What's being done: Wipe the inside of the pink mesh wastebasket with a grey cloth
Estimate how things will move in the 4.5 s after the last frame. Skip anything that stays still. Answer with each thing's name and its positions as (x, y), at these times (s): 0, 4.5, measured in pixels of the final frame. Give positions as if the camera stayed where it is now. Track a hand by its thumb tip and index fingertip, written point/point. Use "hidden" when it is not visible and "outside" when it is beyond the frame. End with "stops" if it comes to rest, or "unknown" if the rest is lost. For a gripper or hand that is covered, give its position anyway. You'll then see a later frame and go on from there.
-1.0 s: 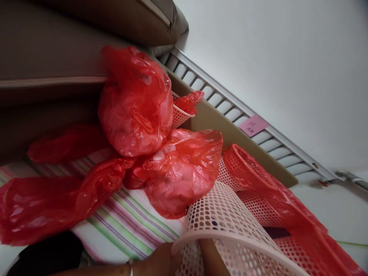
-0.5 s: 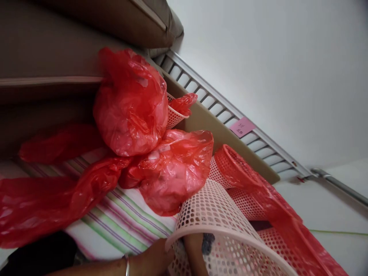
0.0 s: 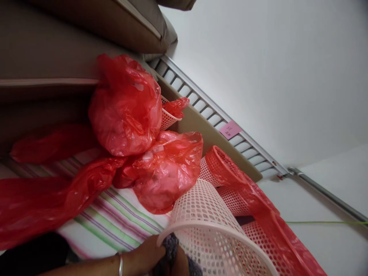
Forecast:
grey cloth: (174, 255) (176, 268)
left hand: (165, 252)/(174, 253) (173, 240)/(176, 243)
right hand: (165, 251)/(167, 240) (169, 265)/(167, 247)

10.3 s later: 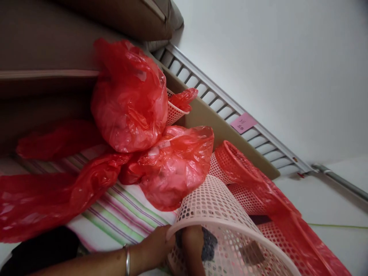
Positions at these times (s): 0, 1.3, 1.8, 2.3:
grey cloth: (206, 244) (206, 229) (206, 241) (207, 254)
right hand: (182, 217)/(186, 217) (184, 204)/(189, 203) unknown

